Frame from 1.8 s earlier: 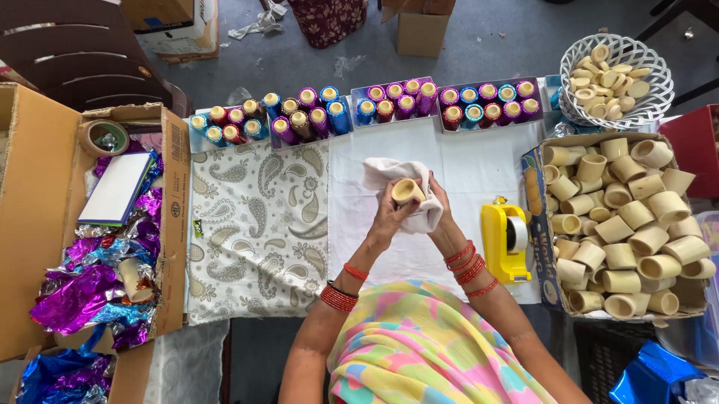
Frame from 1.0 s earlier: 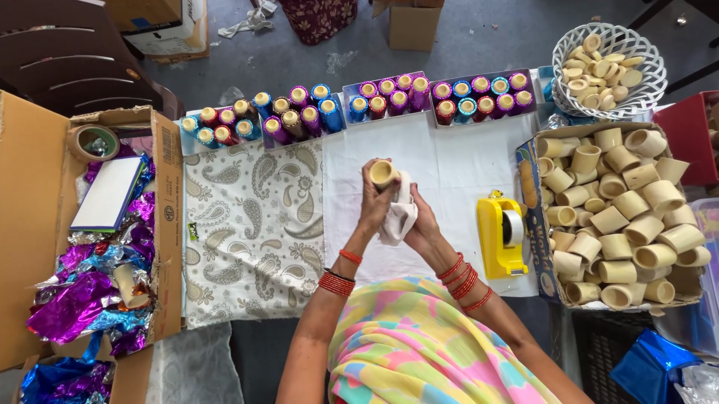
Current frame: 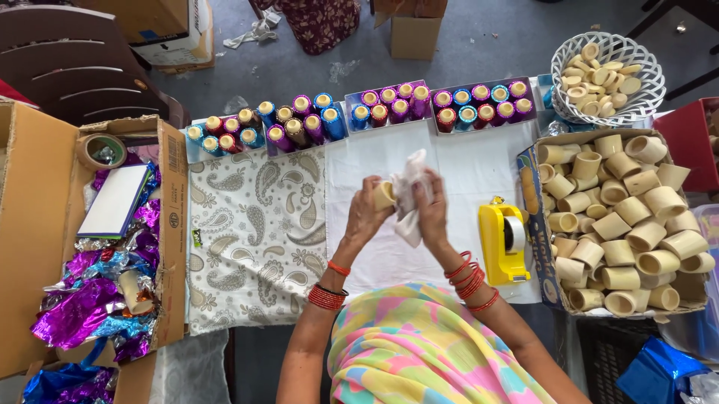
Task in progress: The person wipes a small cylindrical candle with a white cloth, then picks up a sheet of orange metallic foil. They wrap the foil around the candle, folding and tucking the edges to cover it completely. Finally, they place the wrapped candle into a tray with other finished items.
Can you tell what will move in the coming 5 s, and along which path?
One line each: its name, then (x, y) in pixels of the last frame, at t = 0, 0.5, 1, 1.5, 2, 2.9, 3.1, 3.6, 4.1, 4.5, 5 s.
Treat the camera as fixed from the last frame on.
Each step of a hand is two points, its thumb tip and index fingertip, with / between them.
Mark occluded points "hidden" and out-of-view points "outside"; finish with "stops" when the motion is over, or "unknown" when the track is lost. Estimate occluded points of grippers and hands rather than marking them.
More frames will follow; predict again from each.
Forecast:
small cream cylindrical candle: (383, 196) (387, 202) (391, 209) (386, 204) (389, 206) (391, 196) (388, 204) (386, 201) (388, 200) (389, 204) (383, 208)
white wiping cloth: (412, 199) (395, 221) (413, 203) (395, 221) (395, 230) (400, 228) (406, 216) (400, 217) (399, 225) (402, 222) (405, 211)
left hand: (397, 208)/(378, 178) (389, 213)/(388, 187) (380, 195)/(385, 205) (378, 193)/(384, 198) (378, 194)/(387, 199) (392, 201)/(388, 188) (378, 189)/(387, 207) (375, 188)/(386, 203) (372, 188)/(383, 199) (372, 191)/(385, 207) (372, 190)/(381, 220)
right hand: (425, 183)/(427, 170) (400, 215)/(397, 202) (407, 223)/(401, 213) (390, 226)/(397, 206) (395, 225)/(401, 210) (401, 210)/(400, 202) (397, 224)/(399, 213) (395, 222)/(398, 210) (398, 219)/(399, 207) (401, 222)/(402, 208) (402, 230)/(400, 209)

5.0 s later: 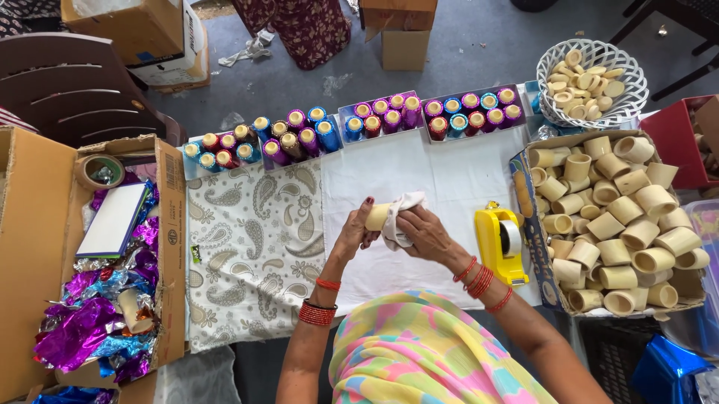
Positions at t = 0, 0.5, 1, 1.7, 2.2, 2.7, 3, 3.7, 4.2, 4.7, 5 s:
small cream cylindrical candle: (377, 217) (389, 212) (396, 206) (383, 210) (382, 216) (373, 222) (375, 233) (393, 224) (398, 235) (407, 221) (402, 211)
white wiping cloth: (400, 219) (396, 235) (403, 234) (409, 216) (422, 216) (398, 220) (397, 229) (403, 263) (430, 211) (425, 258) (412, 257)
left hand: (366, 199)/(377, 229) (385, 205)/(383, 207) (394, 224)/(390, 197) (375, 200)/(384, 197) (361, 194)/(382, 214) (361, 204)/(379, 227) (363, 214)/(376, 240) (393, 240)/(391, 217) (393, 214)/(397, 238) (406, 235)/(403, 209) (402, 226)/(393, 202)
right hand: (398, 237)/(395, 217) (401, 240)/(399, 217) (405, 224)/(409, 203) (405, 233)/(400, 215) (420, 204)/(428, 190) (395, 247)/(389, 224) (400, 252)/(388, 228) (410, 242)/(403, 233) (425, 237)/(413, 231) (416, 243)/(416, 223) (416, 230)/(410, 217)

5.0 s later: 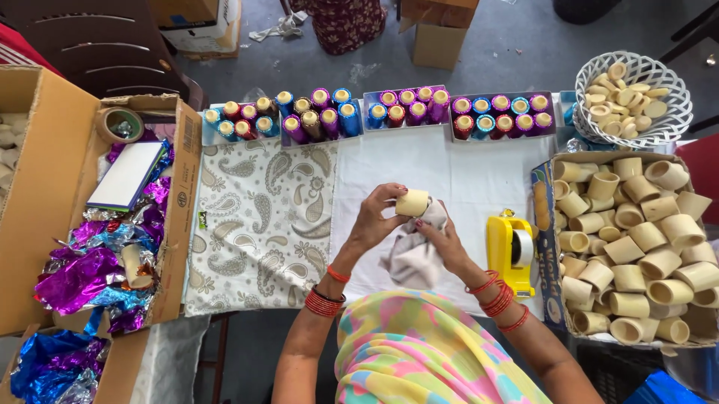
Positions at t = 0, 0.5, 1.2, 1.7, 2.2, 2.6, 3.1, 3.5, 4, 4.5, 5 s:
small cream cylindrical candle: (412, 203) (416, 201) (408, 211) (422, 203) (419, 203) (415, 206) (416, 209) (401, 201) (404, 203) (410, 223) (422, 210)
white wiping cloth: (416, 250) (416, 242) (418, 244) (419, 245) (420, 245) (420, 248) (419, 250) (433, 220) (439, 220) (421, 219) (423, 258)
left hand: (411, 218)/(405, 193) (416, 218)/(410, 186) (413, 212)/(410, 197) (418, 209)/(415, 187) (414, 212)/(411, 192) (414, 214)/(412, 194) (417, 219)/(413, 192) (381, 186)/(394, 197) (383, 187)/(396, 208) (401, 208)/(408, 239) (417, 226)/(420, 193)
right hand: (423, 224)/(419, 211) (423, 215)/(420, 205) (421, 220)/(422, 208) (428, 219)/(424, 209) (424, 219)/(423, 207) (422, 223)/(421, 211) (419, 228)/(419, 217) (426, 228)/(428, 209) (442, 218)/(448, 205) (425, 245)/(426, 219) (423, 227)/(420, 219)

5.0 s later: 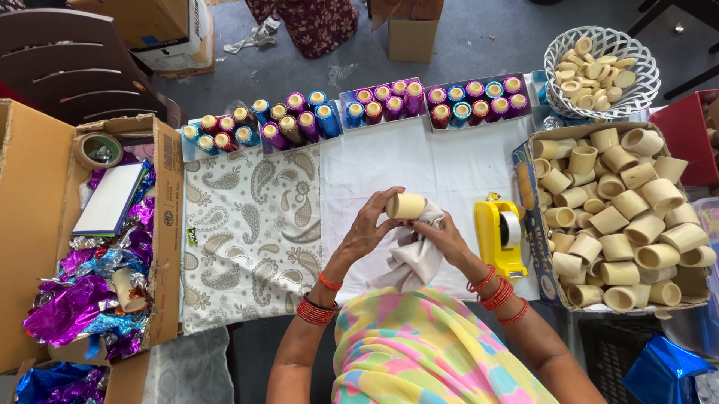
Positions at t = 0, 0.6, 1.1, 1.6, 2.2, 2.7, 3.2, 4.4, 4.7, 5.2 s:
small cream cylindrical candle: (407, 206) (402, 213) (397, 215) (400, 212) (394, 220) (390, 229) (391, 238) (366, 240) (364, 241) (361, 243)
white wiping cloth: (415, 254) (418, 232) (418, 230) (418, 229) (428, 213) (433, 221) (431, 225) (459, 174) stops
left hand: (404, 223)/(404, 189) (395, 210)/(394, 210) (396, 207)/(392, 218) (393, 205)/(389, 217) (386, 202)/(392, 220) (373, 201)/(391, 223) (376, 205)/(402, 229) (371, 247)/(364, 225) (366, 250)/(351, 229) (355, 263)/(349, 257)
right hand: (411, 223)/(407, 215) (408, 229)/(408, 217) (409, 234)/(406, 224) (410, 235)/(413, 227) (415, 234)/(407, 217) (427, 206)/(434, 198) (426, 211)/(430, 204) (422, 245)/(420, 232) (395, 267)/(387, 240) (369, 263)/(351, 233)

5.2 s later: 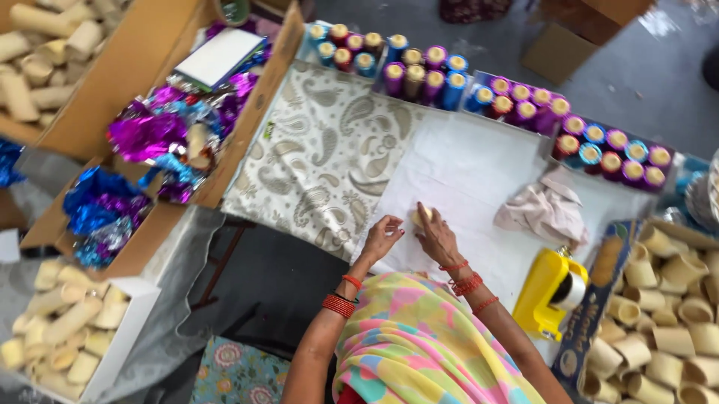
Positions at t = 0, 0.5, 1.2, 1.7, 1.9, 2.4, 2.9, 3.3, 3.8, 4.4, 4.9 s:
small cream cylindrical candle: (421, 217) (472, 205) (464, 197) (464, 197) (464, 197) (464, 197) (469, 176) (480, 178) stops
orange metallic foil sheet: hidden hidden hidden hidden hidden hidden (212, 148) (299, 175) (368, 189) (393, 217) (433, 225)
blue and silver foil scrap: hidden hidden hidden hidden hidden hidden (150, 154) (242, 166) (309, 155) (344, 158) (345, 149)
left hand: (403, 231)/(401, 222) (317, 211)/(315, 203) (205, 150)/(193, 141) (179, 137)/(169, 120) (187, 141)/(189, 133) (125, 103)/(126, 105) (282, 172)/(280, 173) (350, 197)/(347, 197) (363, 207)/(372, 201) (360, 190)/(358, 182) (346, 171)/(348, 171)
right hand: (416, 238)/(418, 202) (467, 217)/(481, 191) (451, 223)/(475, 204) (452, 222)/(478, 202) (452, 226)/(478, 206) (456, 223)/(483, 204) (430, 185)/(439, 162) (365, 173)/(365, 164) (394, 193)/(391, 183) (419, 216)/(416, 218) (459, 231)/(454, 230)

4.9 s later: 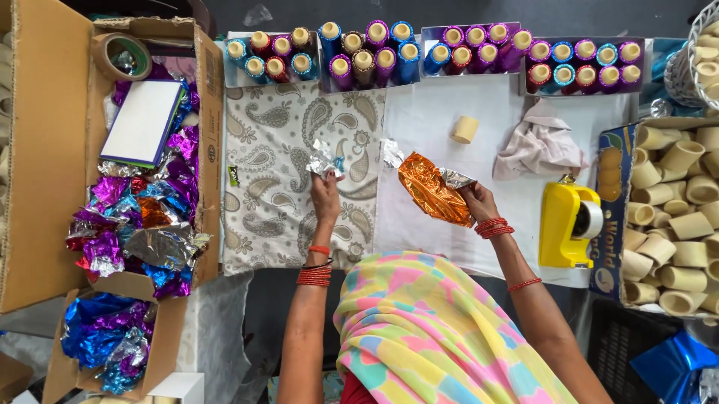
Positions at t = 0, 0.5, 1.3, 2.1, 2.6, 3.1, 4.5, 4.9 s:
orange metallic foil sheet: (435, 189) (441, 189) (439, 183) (451, 182) (460, 176) (451, 205) (498, 219) (485, 224)
blue and silver foil scrap: (326, 160) (389, 183) (182, 204) (165, 215) (185, 227) stops
left hand: (331, 174)/(333, 172) (378, 178)/(376, 172) (196, 207)/(193, 208) (210, 197)/(196, 221) (260, 196)/(244, 183) (444, 174)/(441, 175) (512, 194)/(505, 187) (496, 172)/(494, 180)
right hand: (463, 186)/(456, 186) (469, 184)/(463, 185) (469, 181)/(466, 180) (478, 187)/(471, 183) (474, 180)/(459, 179) (453, 212)/(435, 211) (531, 182)/(535, 169) (540, 188)/(552, 181)

